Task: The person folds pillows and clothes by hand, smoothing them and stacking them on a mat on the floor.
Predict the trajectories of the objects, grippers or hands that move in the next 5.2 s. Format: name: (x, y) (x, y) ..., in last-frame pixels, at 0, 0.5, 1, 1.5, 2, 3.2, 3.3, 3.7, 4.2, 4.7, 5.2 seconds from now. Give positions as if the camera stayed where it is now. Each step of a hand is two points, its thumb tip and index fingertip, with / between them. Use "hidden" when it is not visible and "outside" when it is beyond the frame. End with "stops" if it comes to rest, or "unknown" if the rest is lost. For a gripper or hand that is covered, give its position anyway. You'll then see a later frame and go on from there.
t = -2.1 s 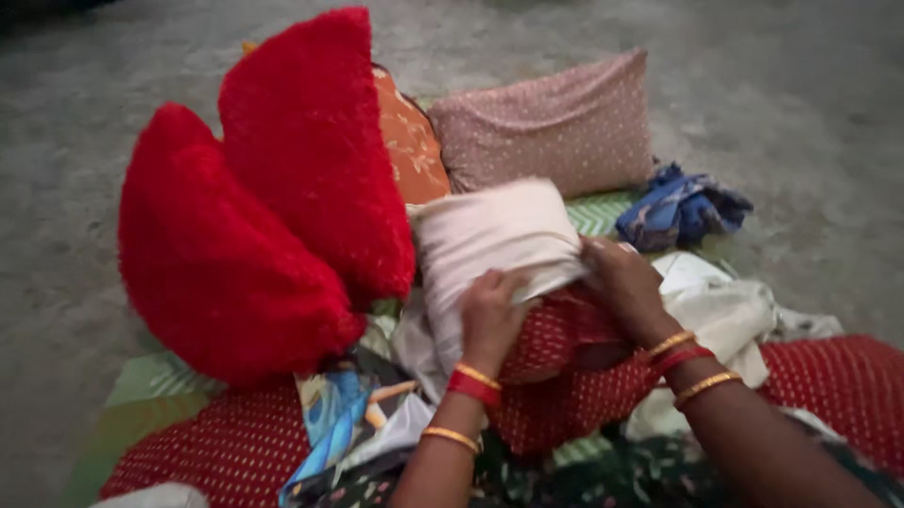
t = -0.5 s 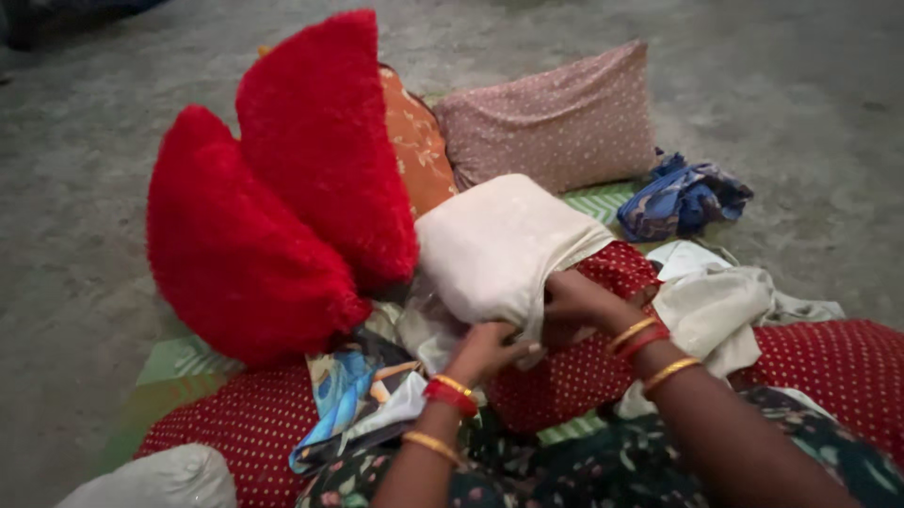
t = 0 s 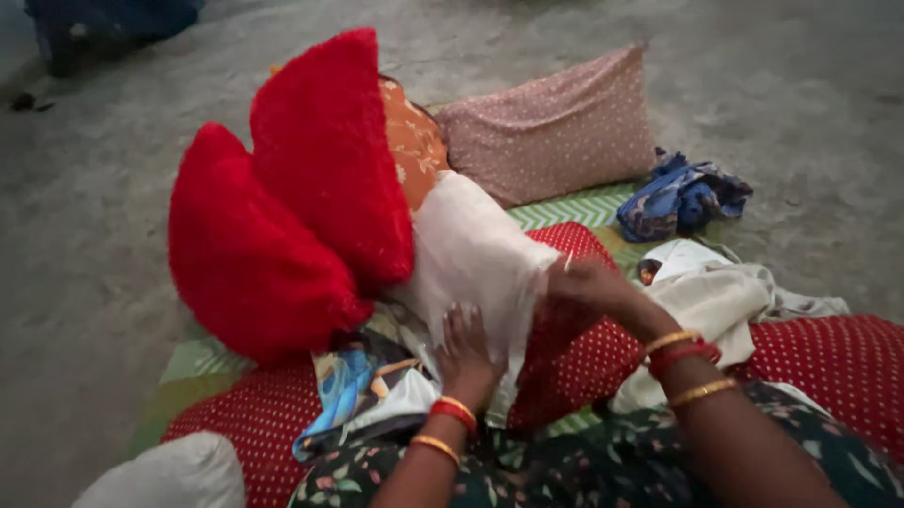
cream shimmery cushion cover: (477, 275) (464, 272) (506, 307) (504, 305) (497, 314) (598, 258) (605, 259) (602, 273) (639, 269) (635, 277) (617, 290)
small red dotted cushion: (548, 332) (539, 355) (557, 425) (550, 406) (552, 394) (617, 366) (633, 362) (653, 380) (681, 383) (688, 396) (688, 409)
left hand: (504, 350)/(474, 308) (512, 277)/(492, 248) (540, 317)/(525, 313) (515, 272)/(502, 266) (486, 285)/(476, 286) (581, 222)/(567, 207) (590, 221)/(578, 214) (569, 221)/(551, 204) (606, 204)/(601, 199) (597, 246)/(601, 239) (573, 228)/(561, 221)
right hand: (542, 297)/(548, 293) (519, 303)/(536, 304) (542, 235)/(555, 234) (535, 252)/(547, 253) (530, 258)/(536, 260) (608, 215)/(621, 214) (609, 221)/(617, 204) (600, 233)/(614, 227) (651, 206)/(677, 191) (657, 225)/(673, 222) (646, 225)/(634, 210)

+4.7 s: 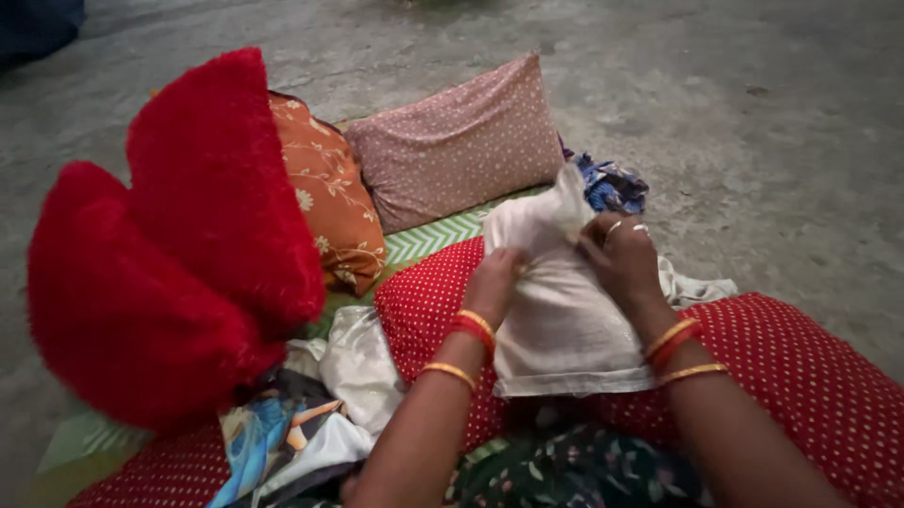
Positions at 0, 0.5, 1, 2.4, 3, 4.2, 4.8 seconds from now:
cream shimmery cushion cover: (558, 294) (540, 310) (526, 320) (465, 270) (465, 260) (432, 247) (439, 251)
small red dotted cushion: (614, 409) (614, 425) hidden hidden (491, 333) (459, 284) (404, 330)
left hand: (520, 264)/(524, 257) (493, 250)/(481, 244) (465, 276)/(459, 266) (456, 287)/(430, 260) (487, 347)/(465, 289) (453, 269)/(455, 243) (387, 316)/(370, 301)
right hand: (572, 242)/(587, 237) (559, 245)/(548, 229) (518, 249)/(524, 245) (460, 289)/(462, 269) (505, 293)/(516, 286) (475, 271)/(481, 277) (420, 329)/(404, 303)

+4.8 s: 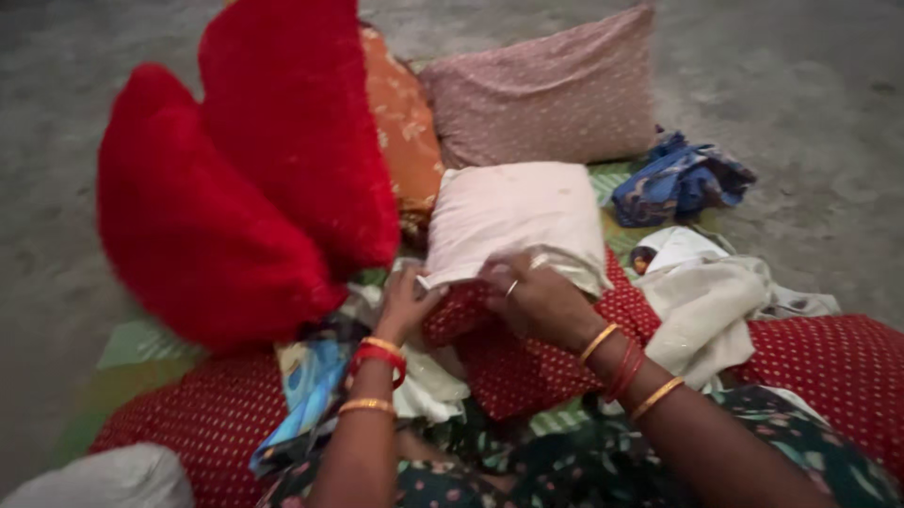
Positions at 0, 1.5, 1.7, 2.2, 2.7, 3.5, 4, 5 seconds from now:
cream shimmery cushion cover: (514, 223) (518, 227) (558, 210) (685, 376) (657, 415) (694, 406) (602, 366) (556, 320)
small red dotted cushion: (466, 305) (528, 273) (525, 212) (570, 216) (560, 252) (595, 196) hidden hidden
left hand: (443, 287)/(425, 268) (459, 300)/(446, 294) (426, 216)/(430, 219) (424, 198)/(401, 200) (465, 198)/(443, 198) (542, 232)/(518, 229) (485, 240)/(455, 225) (500, 245)/(492, 222)
right hand: (493, 307)/(480, 277) (599, 239)/(598, 227) (654, 199)/(638, 193) (815, 102)/(777, 91) (656, 275)/(657, 212) (750, 171)/(731, 173) (617, 207)/(627, 212) (601, 225)/(611, 232)

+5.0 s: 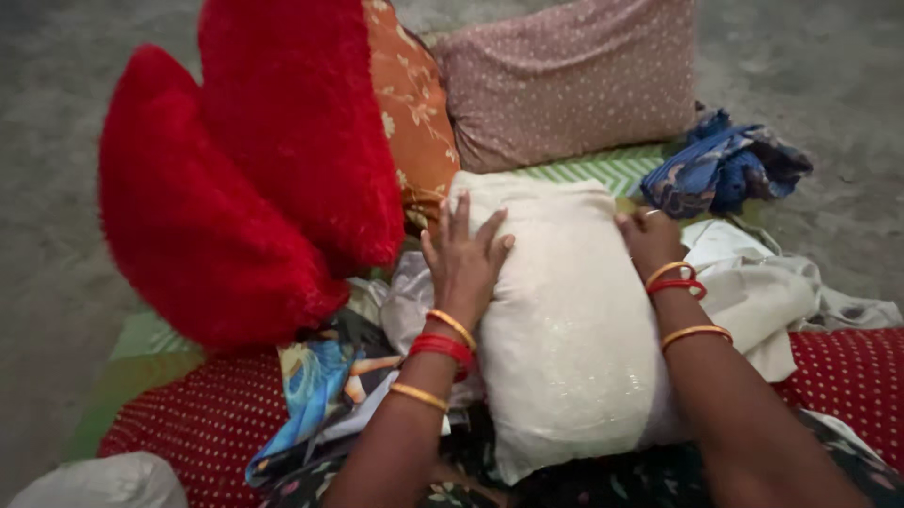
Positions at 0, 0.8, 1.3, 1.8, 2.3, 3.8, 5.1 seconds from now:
cream shimmery cushion cover: (562, 322) (568, 285) (574, 322) (561, 320) (557, 339) (576, 318) (576, 318)
plain cream cloth: (749, 308) (749, 308) (749, 308) (749, 308) (749, 308) (658, 248) (719, 232)
white cushion cover with photo print: (720, 244) (720, 244) (720, 244) (720, 244) (720, 244) (720, 244) (763, 218)
left hand: (503, 242)/(496, 216) (576, 230)/(552, 200) (544, 221)/(539, 189) (509, 227)/(500, 223) (486, 259)/(461, 239) (629, 239)/(601, 218) (695, 248)/(670, 202)
right hand: (615, 215)/(625, 222) (605, 190)/(613, 182) (585, 208)/(580, 196) (584, 221)/(581, 219) (605, 223)/(601, 210) (653, 193)/(631, 175) (890, 135)/(894, 114)

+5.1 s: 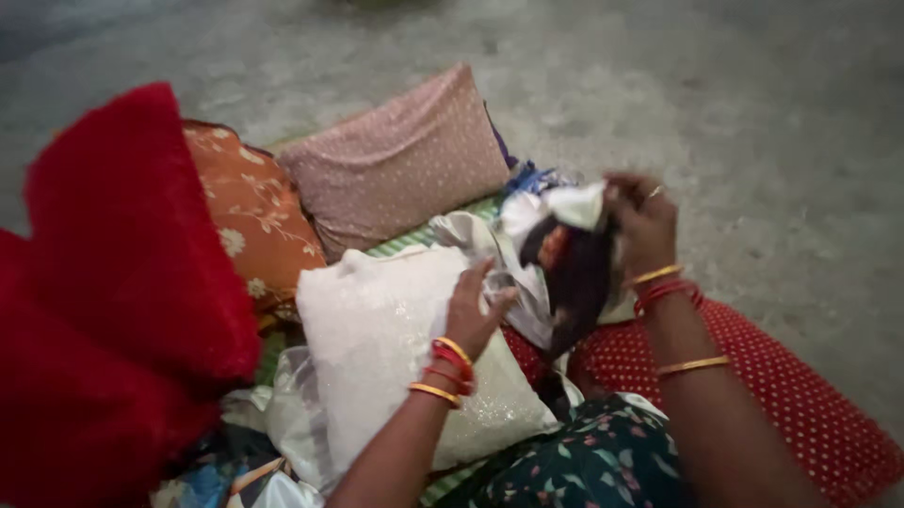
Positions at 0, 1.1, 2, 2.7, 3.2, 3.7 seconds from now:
white cushion cover with photo print: (565, 254) (408, 302) (406, 309) (411, 311) (387, 216) (398, 275)
left hand: (514, 291)/(491, 256) (289, 254)/(281, 227) (390, 326)/(355, 286) (346, 364)/(329, 348) (261, 212)/(252, 191) (365, 307)/(334, 303)
right hand: (608, 186)/(607, 171) (477, 291)/(470, 290) (464, 288)/(467, 261) (475, 295)/(491, 251) (479, 208)/(500, 198) (465, 263)/(481, 260)

